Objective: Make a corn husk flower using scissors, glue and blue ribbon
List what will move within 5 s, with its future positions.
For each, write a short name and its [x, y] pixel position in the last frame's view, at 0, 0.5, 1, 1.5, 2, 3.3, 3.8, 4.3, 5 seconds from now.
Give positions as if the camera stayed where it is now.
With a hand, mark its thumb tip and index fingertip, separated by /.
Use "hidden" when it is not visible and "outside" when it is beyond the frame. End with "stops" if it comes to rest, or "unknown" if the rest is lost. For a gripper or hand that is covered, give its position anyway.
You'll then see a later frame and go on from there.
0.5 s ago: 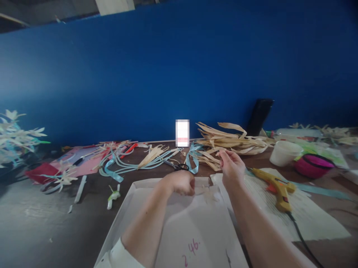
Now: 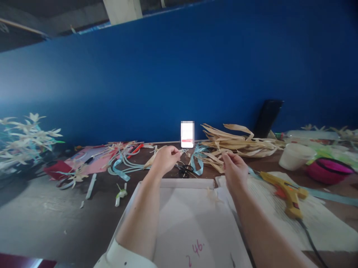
white cardboard tray: [179, 231] [179, 231] [177, 237] [166, 242] [148, 246] [144, 256] outside [152, 258] [166, 240]
left hand: [181, 153]/[179, 158] [164, 143]/[161, 147] [188, 181]/[189, 181] [179, 183]/[176, 186] [174, 186]/[170, 188] [174, 192]/[168, 193] [165, 206]/[160, 208] [177, 195]/[172, 196] [197, 172]/[199, 175]
right hand: [223, 151]/[223, 155] [223, 152]/[224, 154] [228, 151]/[229, 154] [227, 152]/[227, 154] [217, 155]/[217, 158] unknown

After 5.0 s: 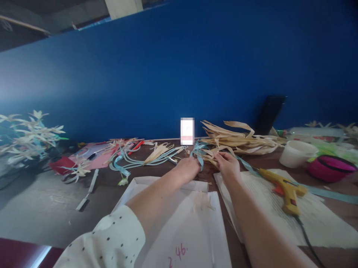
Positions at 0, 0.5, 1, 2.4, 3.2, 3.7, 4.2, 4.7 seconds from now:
small corn husk piece: [215, 154] [218, 154] [221, 154] [218, 153] [223, 154] stops
thin corn husk strip: hidden hidden [187, 135] [183, 166] [186, 160] stops

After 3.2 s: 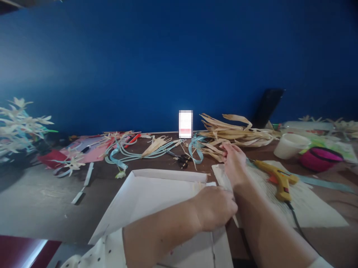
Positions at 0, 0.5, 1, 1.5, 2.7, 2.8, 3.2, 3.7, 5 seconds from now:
white cardboard tray: [163, 220] [163, 220] [163, 220] [163, 220] [163, 220] [163, 220] [163, 220] [165, 220] [157, 227]
small corn husk piece: [222, 146] [222, 146] [222, 147] [220, 145] [209, 146] stops
left hand: [227, 211]/[226, 214] [230, 213]/[229, 220] [225, 203]/[226, 204] [216, 177]/[210, 179] [190, 159]/[189, 161] [187, 159]/[186, 162] [186, 162]/[186, 161] [188, 168]/[186, 170] unknown
right hand: [222, 143]/[224, 146] [222, 144]/[223, 147] [221, 144]/[222, 146] [222, 142]/[223, 145] [211, 145]/[210, 147] stops

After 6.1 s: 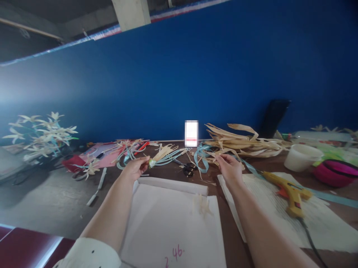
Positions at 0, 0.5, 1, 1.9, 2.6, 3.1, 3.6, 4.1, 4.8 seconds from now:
small green and white flower on a stem: [152, 163] [188, 162] [200, 157] [201, 160] [195, 158] [201, 158] [197, 159] [198, 156] [199, 155]
small corn husk piece: [215, 156] [215, 156] [208, 160] hidden hidden hidden hidden hidden hidden
left hand: [150, 158]/[148, 158] [180, 157]/[180, 157] [190, 161]/[189, 161] [197, 169]/[199, 166] [195, 164]/[197, 165] [193, 163]/[196, 157] [195, 164]/[197, 158] [197, 165]/[199, 158] [198, 169]/[204, 158]
right hand: [216, 154]/[216, 157] [216, 154]/[216, 157] [207, 158]/[208, 159] [206, 162]/[205, 159] [203, 166]/[200, 158] [203, 162]/[203, 161] [201, 163]/[200, 162] [203, 161]/[202, 160] [204, 162]/[203, 160]

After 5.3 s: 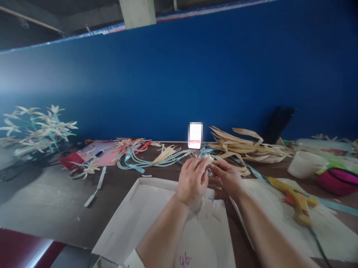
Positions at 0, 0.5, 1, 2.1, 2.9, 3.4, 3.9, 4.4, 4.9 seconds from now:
small green and white flower on a stem: [209, 159] [211, 159] [213, 160] [213, 161] [225, 152] [214, 156] [213, 156] [211, 154] [209, 154]
left hand: [205, 172]/[212, 157] [205, 174]/[217, 160] [208, 177]/[220, 164] [210, 179]/[221, 167] [209, 171]/[211, 171] [212, 172]/[212, 173] stops
right hand: [210, 165]/[208, 165] [212, 165]/[209, 163] [213, 165]/[210, 162] [214, 164]/[212, 161] [221, 158]/[221, 155] [214, 163]/[212, 160] [213, 164]/[212, 162] [213, 164]/[211, 161] [211, 165]/[209, 161]

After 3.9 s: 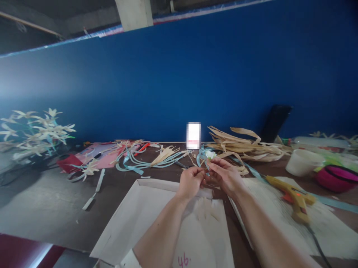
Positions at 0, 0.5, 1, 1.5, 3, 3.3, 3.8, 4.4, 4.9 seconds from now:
small green and white flower on a stem: [210, 156] [208, 154] [207, 154] [193, 149] [168, 159] stops
small corn husk piece: hidden hidden hidden hidden [218, 159] [217, 160] [197, 172] [199, 195] [225, 163]
left hand: [206, 170]/[209, 174] [208, 170]/[210, 175] [207, 171]/[209, 175] [192, 164]/[195, 164] [199, 190]/[196, 188] stops
right hand: [211, 164]/[210, 161] [210, 164]/[208, 161] [209, 165]/[207, 161] [211, 162]/[211, 157] [221, 157]/[222, 157] [218, 158]/[219, 158] [200, 170]/[198, 170] [206, 198]/[202, 197] [226, 161]/[223, 167]

